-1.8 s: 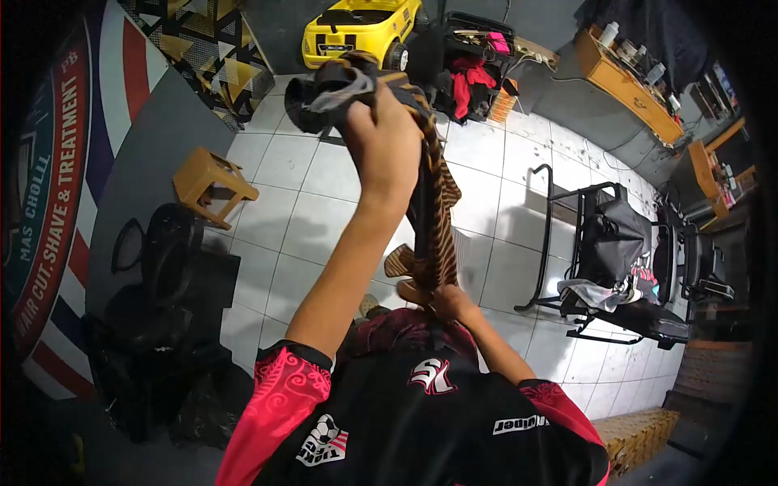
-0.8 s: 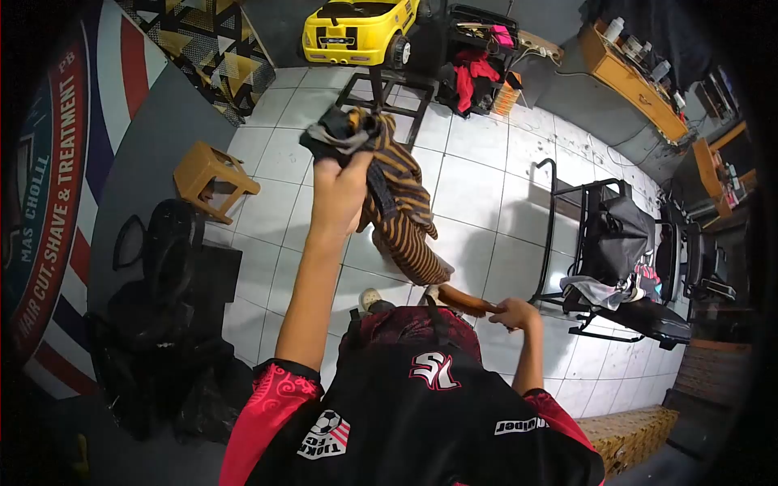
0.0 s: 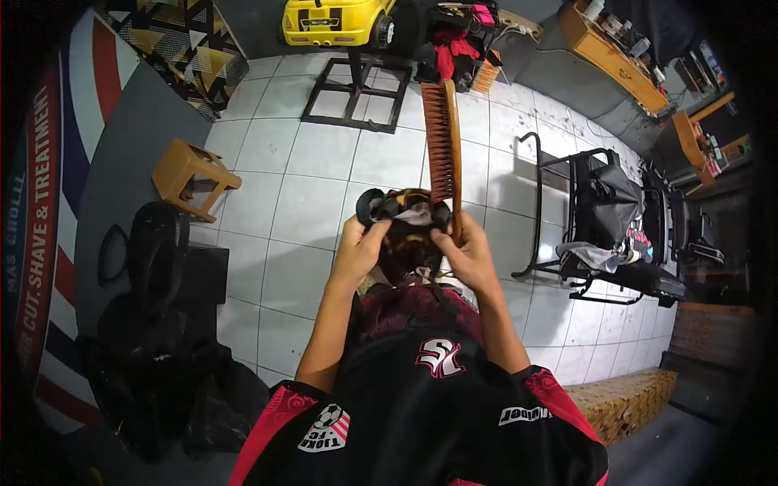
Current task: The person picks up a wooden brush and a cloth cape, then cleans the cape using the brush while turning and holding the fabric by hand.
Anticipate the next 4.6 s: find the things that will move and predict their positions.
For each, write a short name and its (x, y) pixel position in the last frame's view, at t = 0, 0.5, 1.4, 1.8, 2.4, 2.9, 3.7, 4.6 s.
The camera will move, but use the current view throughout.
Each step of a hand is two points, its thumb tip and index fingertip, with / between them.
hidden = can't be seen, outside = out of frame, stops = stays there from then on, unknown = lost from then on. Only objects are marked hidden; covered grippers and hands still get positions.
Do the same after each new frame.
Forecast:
black and gold striped barber cape: (407, 231) (400, 265) (439, 200) (433, 226) (455, 208) (436, 222) (433, 301) (430, 249)
wooden brush: (444, 146) (469, 247) (565, 107) (523, 241) (597, 178) (500, 223) (475, 276) (461, 191)
left hand: (383, 220)/(394, 218) (311, 237)/(320, 222) (303, 146)/(312, 117) (345, 307)/(345, 301) (344, 215)/(347, 178) (373, 269)/(364, 255) (376, 282)/(375, 287) (378, 209)/(377, 208)
right hand: (437, 235)/(447, 234) (508, 292)/(508, 280) (578, 187)/(580, 167) (501, 298)/(499, 282) (564, 214)/(575, 195) (506, 276)/(500, 267) (502, 291)/(493, 295) (481, 226)/(486, 224)

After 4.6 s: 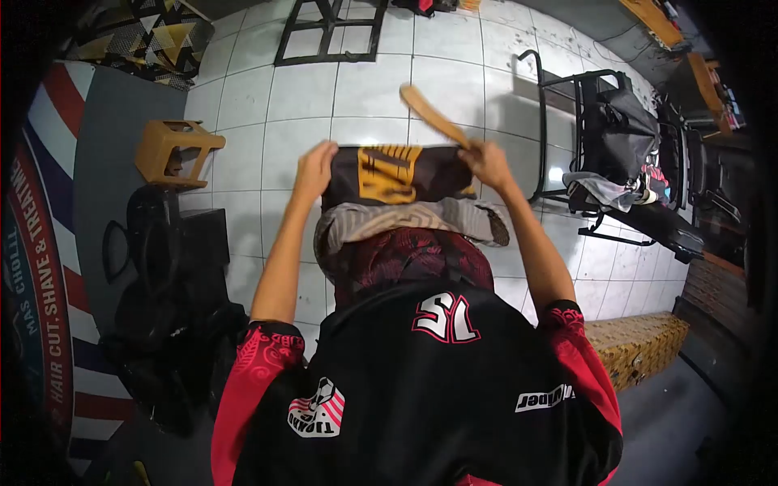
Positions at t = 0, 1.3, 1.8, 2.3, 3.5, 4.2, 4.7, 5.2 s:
black and gold striped barber cape: (401, 188) (406, 199) (412, 211) (433, 204) (539, 67) (457, 90) (454, 149) (362, 153)
wooden brush: (434, 118) (523, 182) (504, 173) (454, 98) (464, 193) (447, 196) (389, 73) (460, 173)
left hand: (334, 152)/(334, 150) (297, 240)/(306, 223) (323, 198)/(326, 189) (434, 165)/(448, 171) outside (370, 21)/(327, 17) (378, 39)/(390, 45) (178, 104)/(205, 103)
right hand: (462, 156)/(469, 153) (529, 238)/(529, 226) (516, 207)/(524, 208) (457, 171)/(451, 174) (474, 212)/(472, 209) (471, 214)/(470, 212) (451, 162)/(450, 155) (466, 190)/(467, 204)

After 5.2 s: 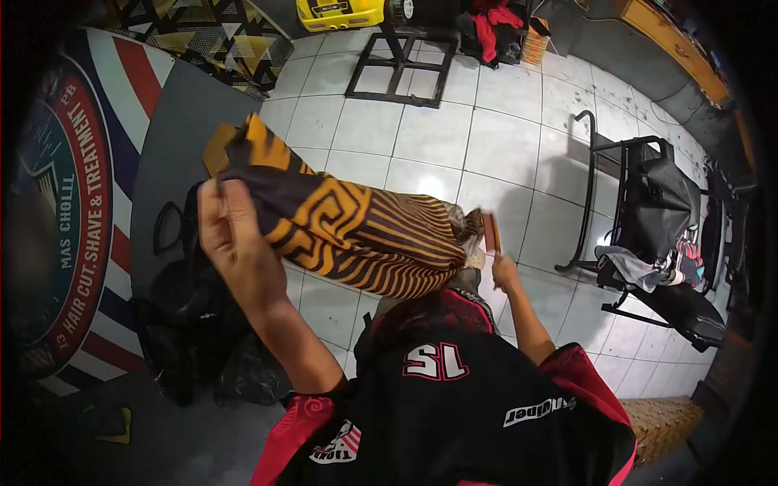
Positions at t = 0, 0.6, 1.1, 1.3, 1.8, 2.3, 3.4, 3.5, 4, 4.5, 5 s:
black and gold striped barber cape: (340, 228) (310, 237) (366, 214) (324, 224) (401, 226) (395, 234) (380, 226) (359, 215) (395, 237) (327, 231) (314, 223)
wooden brush: (491, 233) (466, 253) (418, 147) (406, 224) (448, 132) (526, 90) (410, 186) (415, 216) (433, 158) (479, 257) (353, 217)
left hand: (224, 182)/(243, 180) (200, 209)/(216, 194) (301, 164)/(308, 205) (195, 193)/(227, 192) (369, 235)/(357, 249) (354, 260)/(348, 238) (369, 204)/(369, 185) (320, 185)/(314, 166) (344, 240)/(350, 230) (254, 199)/(247, 179) (199, 209)/(237, 227)
right hand: (494, 251)/(493, 265) (482, 276)/(483, 275) (439, 226)/(437, 229) (442, 258)/(447, 251) (434, 204)/(437, 185) (454, 182)/(478, 183) (431, 250)/(434, 247) (447, 253)/(452, 251) (460, 226)/(456, 233) (491, 274)/(498, 279) (401, 249)/(407, 248)

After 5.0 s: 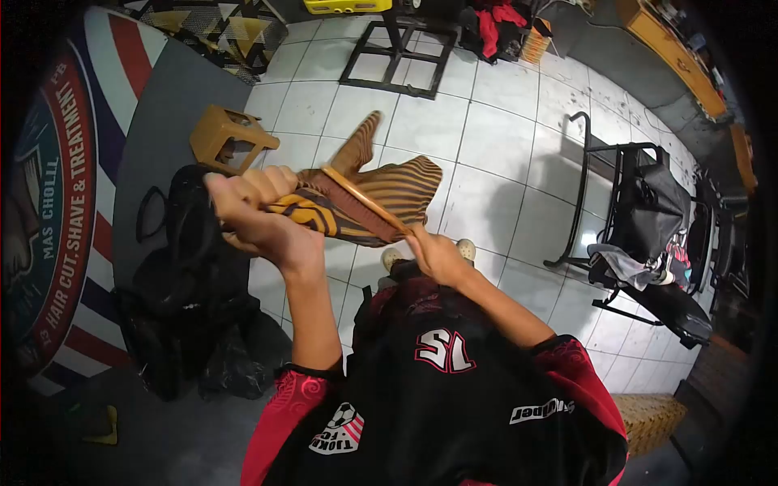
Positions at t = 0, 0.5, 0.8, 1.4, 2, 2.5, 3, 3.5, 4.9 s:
black and gold striped barber cape: (346, 207) (346, 206) (324, 233) (394, 226) (363, 232) (317, 241) (308, 226) (334, 224) (323, 233)
wooden brush: (362, 204) (424, 146) (388, 209) (367, 179) (462, 158) (460, 238) (372, 230) (478, 145) (471, 204)
left hand: (209, 185)/(253, 209) (210, 191)/(246, 222) (144, 214)/(190, 251) (303, 232)/(301, 258) (243, 159)/(271, 206) (135, 235)/(199, 245) (147, 274)/(216, 221) (287, 214)/(240, 176) (198, 176)/(193, 151)
right hand: (412, 239)/(416, 238) (446, 218)/(440, 221) (428, 237)/(429, 229) (443, 221)/(439, 227) (488, 207)/(481, 218) (470, 251)/(472, 244) (421, 258)/(427, 252) (491, 204)/(477, 212) (486, 232)/(491, 238)

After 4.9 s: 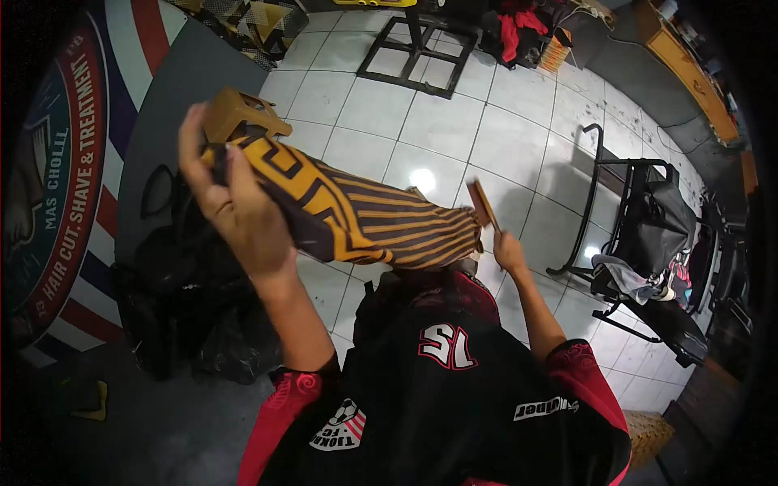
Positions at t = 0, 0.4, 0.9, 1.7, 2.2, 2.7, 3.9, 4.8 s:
black and gold striped barber cape: (346, 213) (338, 217) (378, 207) (413, 221) (444, 213) (416, 213) (367, 201) (381, 165)
wooden brush: (483, 204) (392, 215) (472, 152) (490, 168) (528, 79) (434, 212) (480, 198) (458, 138)
left hand: (222, 142)/(219, 116) (233, 152)/(232, 140) (337, 168)/(308, 135) (368, 141)/(368, 161) (431, 202)/(420, 205) (381, 140)/(404, 148) (279, 124)/(301, 122) (335, 108)/(338, 115)
right hand: (495, 233)/(499, 239) (436, 254)/(438, 242) (486, 214)/(477, 221) (470, 227)/(485, 222) (494, 162)/(506, 164) (459, 246)/(467, 243) (493, 234)/(494, 237) (470, 210)/(455, 217)

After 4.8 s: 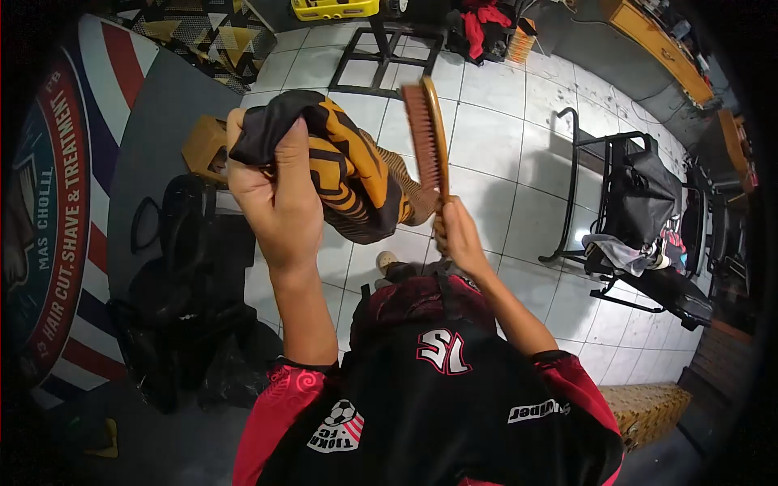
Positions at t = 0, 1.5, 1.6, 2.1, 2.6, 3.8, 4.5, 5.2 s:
black and gold striped barber cape: (346, 164) (446, 185) (447, 212) (429, 208) (447, 208) (411, 226) (357, 217) (353, 205)
wooden brush: (428, 136) (467, 38) (472, 41) (457, 184) (536, 126) (460, 175) (494, 208) (479, 221)
left hand: (298, 116)/(301, 122) (454, 202)/(440, 179) (457, 195)/(443, 191) (430, 150)/(426, 157) (447, 246)/(432, 236) (396, 202)/(391, 196) (318, 172)/(318, 165) (313, 171)/(322, 158)
right hand: (449, 205)/(436, 214) (475, 125)/(491, 127) (474, 116)/(487, 118) (449, 237)/(445, 230) (481, 162)/(477, 145) (488, 207)/(488, 227) (507, 224)/(514, 233) (483, 234)/(479, 244)

